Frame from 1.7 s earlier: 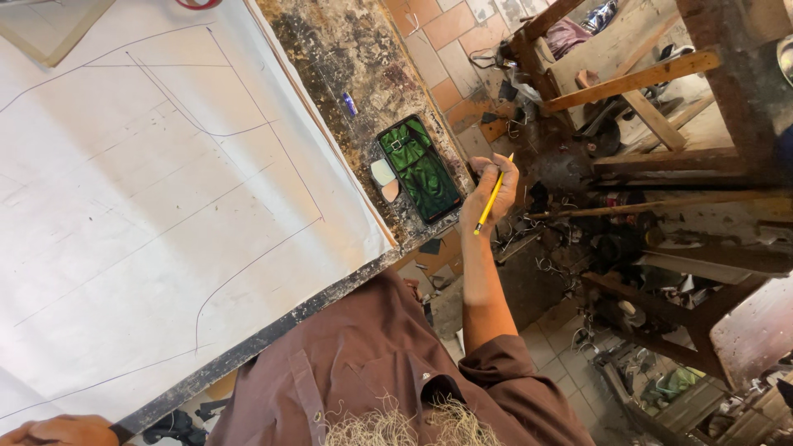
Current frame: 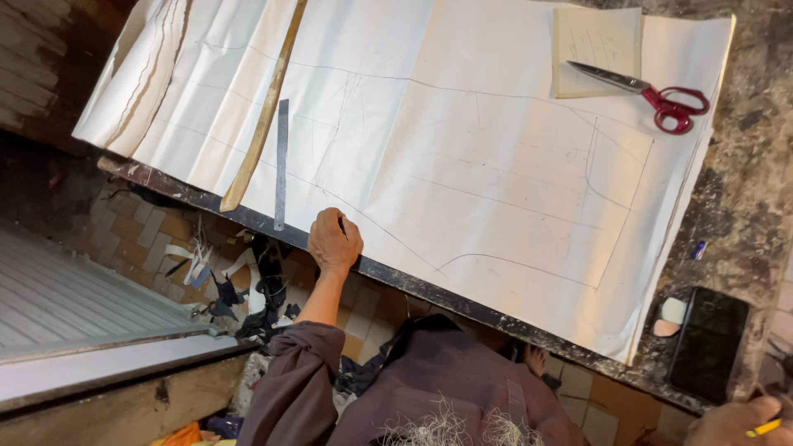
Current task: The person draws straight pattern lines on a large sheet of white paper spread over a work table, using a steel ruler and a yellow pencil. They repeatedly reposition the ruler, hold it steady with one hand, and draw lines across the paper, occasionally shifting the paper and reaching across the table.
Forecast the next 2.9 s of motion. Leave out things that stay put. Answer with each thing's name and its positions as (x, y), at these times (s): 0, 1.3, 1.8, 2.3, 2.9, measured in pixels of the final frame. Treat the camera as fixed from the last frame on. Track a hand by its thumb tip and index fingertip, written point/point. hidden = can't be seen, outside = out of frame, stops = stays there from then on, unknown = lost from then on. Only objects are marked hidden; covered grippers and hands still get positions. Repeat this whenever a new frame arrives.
yellow pencil: hidden (772, 410) hidden hidden (451, 246)
steel ruler: (281, 165) (281, 165) (281, 165) (288, 164) (318, 187)
left hand: (347, 210)/(341, 207) (423, 233)/(382, 230) (351, 229)/(342, 219) (272, 174)/(282, 148) (310, 209)/(306, 157)

